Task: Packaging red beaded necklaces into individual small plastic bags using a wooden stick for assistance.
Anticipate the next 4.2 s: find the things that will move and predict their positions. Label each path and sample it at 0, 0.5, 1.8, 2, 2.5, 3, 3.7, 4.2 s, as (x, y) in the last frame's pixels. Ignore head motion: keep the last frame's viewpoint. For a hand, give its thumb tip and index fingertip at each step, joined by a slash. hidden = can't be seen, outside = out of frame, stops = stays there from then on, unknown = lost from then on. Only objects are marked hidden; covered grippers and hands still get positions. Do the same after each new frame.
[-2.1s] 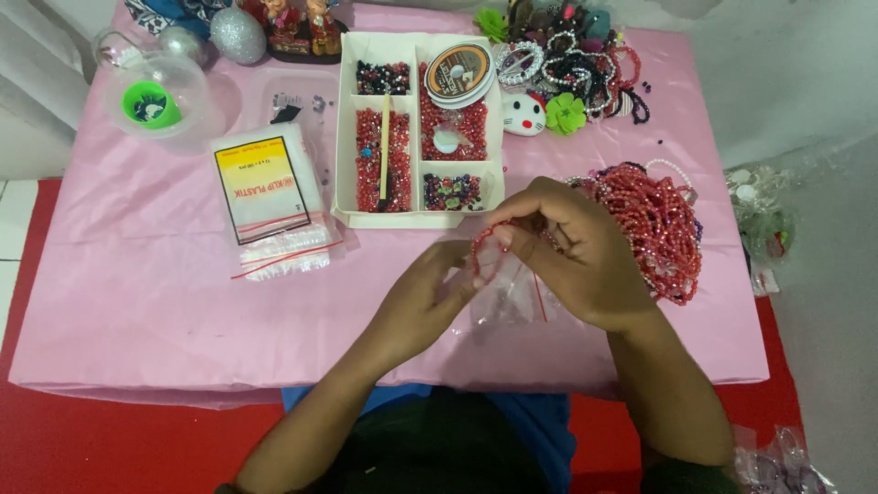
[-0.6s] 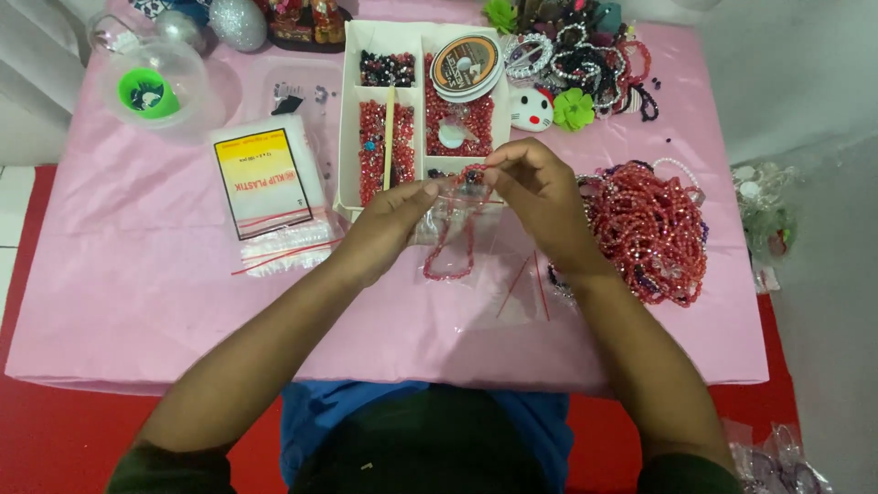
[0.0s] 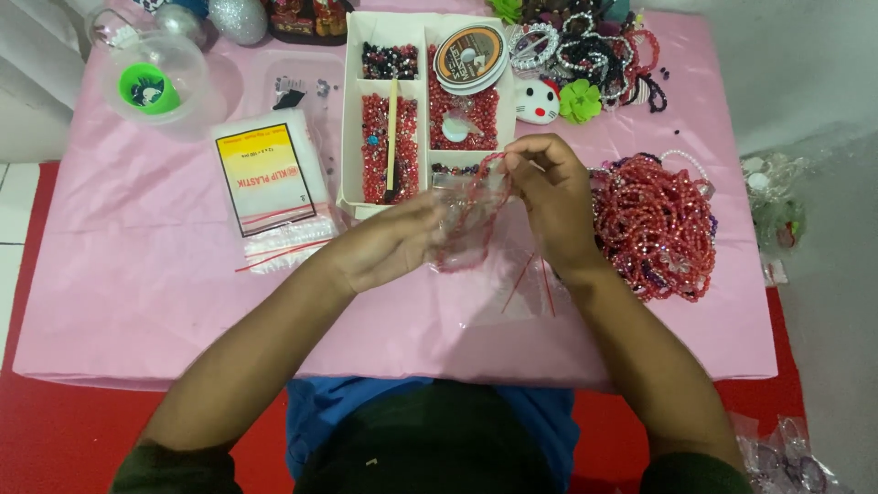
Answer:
red beaded necklace: (473, 217) (458, 231) (453, 238) (453, 229) (470, 234) (461, 220) stops
small clear zip bag: (464, 226) (455, 227) (453, 220) (447, 221) (464, 225) (461, 209) (470, 198) (467, 203)
left hand: (449, 199)/(483, 186) (454, 196)/(470, 211) (468, 229)/(478, 198) (466, 228)/(478, 195) (464, 232)/(482, 224) (470, 230)/(483, 219) (452, 213)/(462, 188) (457, 211)/(465, 180)
right hand: (507, 156)/(504, 148) (489, 174)/(486, 166) (481, 181)/(479, 160) (474, 190)/(486, 160) (491, 183)/(499, 205) (502, 167)/(495, 194) (485, 174)/(485, 180) (478, 186)/(478, 187)

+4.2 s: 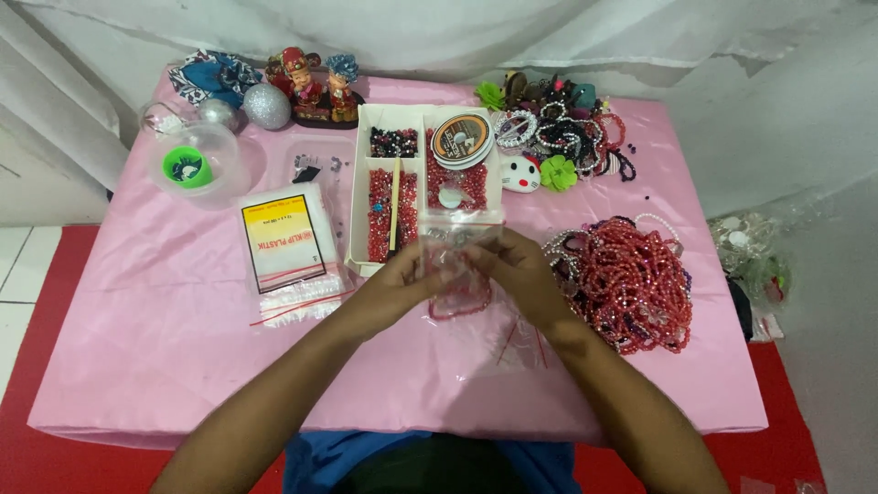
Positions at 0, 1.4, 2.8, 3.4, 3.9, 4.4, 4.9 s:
red beaded necklace: (458, 284) (447, 309) (407, 263) (439, 257) (442, 267) (462, 251) (481, 240)
small clear zip bag: (458, 266) (447, 295) (417, 251) (444, 237) (443, 249) (463, 227) (486, 214)
left hand: (449, 274)/(457, 246) (446, 281)/(437, 282) (385, 215)/(387, 221) (426, 252)/(422, 236) (442, 252)/(440, 244) (444, 269)/(440, 237) (415, 242)/(420, 215)
right hand: (468, 252)/(468, 252) (449, 288)/(447, 281) (472, 257)/(472, 243) (463, 255)/(459, 248) (460, 259)/(463, 260) (489, 230)/(482, 231) (503, 227)/(490, 226)

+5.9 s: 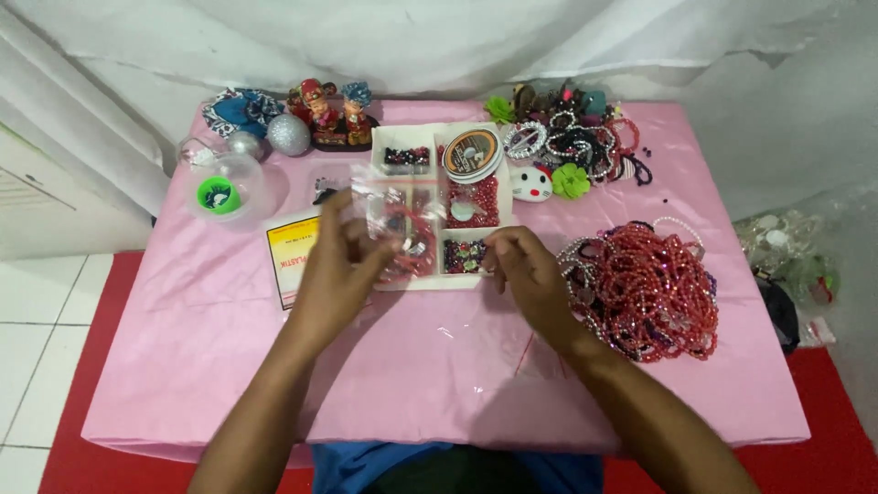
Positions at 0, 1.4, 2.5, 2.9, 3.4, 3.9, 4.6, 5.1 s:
red beaded necklace: (407, 242) (517, 237) (502, 246) (502, 246) (495, 250) (494, 249) (495, 252) (395, 323)
small clear zip bag: (399, 226) (525, 227) (507, 236) (506, 237) (501, 241) (499, 238) (500, 241) (395, 308)
pale wooden stick tool with black end: hidden (398, 155) (412, 205) stops
pack of plastic bags with yellow label: (292, 257) (292, 257) (292, 257) (297, 274) (281, 254) (175, 273) (308, 266) (308, 270)
left hand: (408, 242)/(364, 193) (397, 160)/(384, 140) (346, 226)/(349, 194) (335, 328)/(341, 287) (289, 281)/(306, 270) (141, 297)/(131, 272) (300, 327)/(329, 299) (297, 325)/(326, 298)
right hand: (504, 244)/(485, 240) (544, 216)/(544, 221) (531, 218)/(528, 223) (530, 219)/(526, 224) (525, 219)/(524, 224) (522, 222)/(517, 228) (522, 225)/(518, 230) (419, 302)/(409, 288)

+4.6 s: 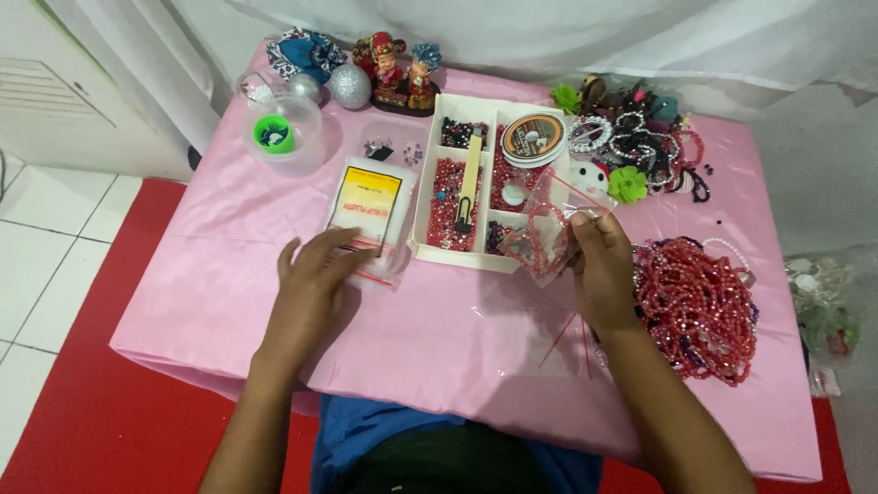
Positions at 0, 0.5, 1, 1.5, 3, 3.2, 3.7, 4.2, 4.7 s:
red beaded necklace: (549, 239) (446, 300) (434, 270) (423, 279) (476, 319) stops
small clear zip bag: (556, 228) (447, 283) (436, 253) (433, 261) (471, 308) stops
small clear zip bag: (546, 343) (546, 343) (546, 343) (546, 343) (533, 332) (529, 343) (502, 295) (492, 244) (492, 279)
left hand: (341, 277)/(373, 255) (339, 275)/(371, 254) (340, 273)/(370, 253) (340, 277)/(372, 253) (340, 289)/(372, 258) (329, 297)/(366, 258) (504, 312)/(510, 232) (472, 225)/(464, 224) (487, 265)/(479, 245)
right hand: (579, 216)/(574, 221) (464, 274)/(455, 259) (446, 255)/(452, 249) (425, 284)/(429, 274) (545, 340)/(536, 311) (550, 329)/(552, 315) (515, 303)/(513, 303) (530, 277)/(523, 277) (510, 297)/(518, 295)

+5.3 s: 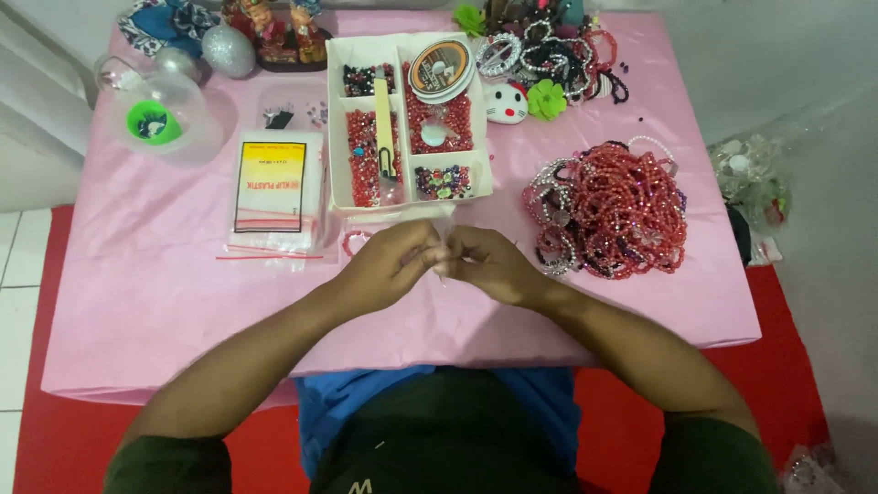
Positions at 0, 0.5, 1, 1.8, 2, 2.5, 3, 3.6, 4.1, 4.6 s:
small clear zip bag: (412, 231) (444, 234) (435, 234) (430, 223) (433, 220) (436, 221) (436, 221) (434, 217) stops
left hand: (445, 254)/(438, 254) (432, 235)/(419, 249) (445, 265)/(432, 270) (404, 193)/(407, 195) (401, 186)/(402, 204) (407, 195)/(408, 184) (399, 189)/(402, 189) (396, 184)/(394, 200) (392, 183)/(380, 203) (389, 186)/(390, 194)
right hand: (437, 266)/(453, 268) (471, 222)/(484, 230) (451, 245)/(445, 243) (438, 262)/(444, 197) (437, 258)/(442, 192) (466, 215)/(447, 207) (444, 240)/(454, 184) (442, 247)/(453, 185) (441, 250)/(452, 185) (445, 242)/(460, 178)

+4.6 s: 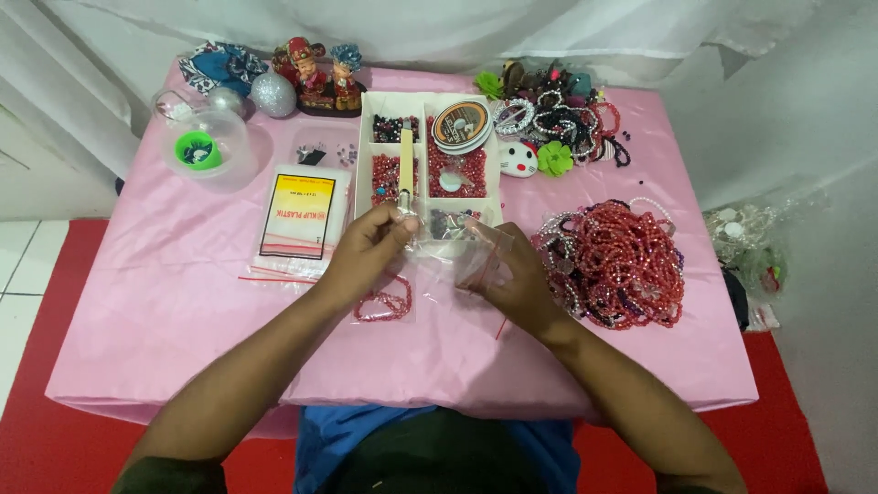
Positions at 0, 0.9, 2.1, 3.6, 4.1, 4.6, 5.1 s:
small clear zip bag: (451, 252) (447, 258) (454, 249) (452, 296) stops
bunch of red beaded necklaces: (612, 263) (612, 263) (612, 263) (675, 228) (631, 242) (632, 243) (613, 250)
left hand: (410, 225)/(410, 233) (417, 225)/(411, 233) (416, 237)/(409, 223) (426, 251)/(429, 232) stops
right hand: (457, 282)/(475, 224) (451, 294)/(467, 227) (526, 234)/(514, 229) (706, 208)/(705, 169) (716, 219)/(719, 192) (714, 222)/(717, 183) (670, 199)/(656, 193)

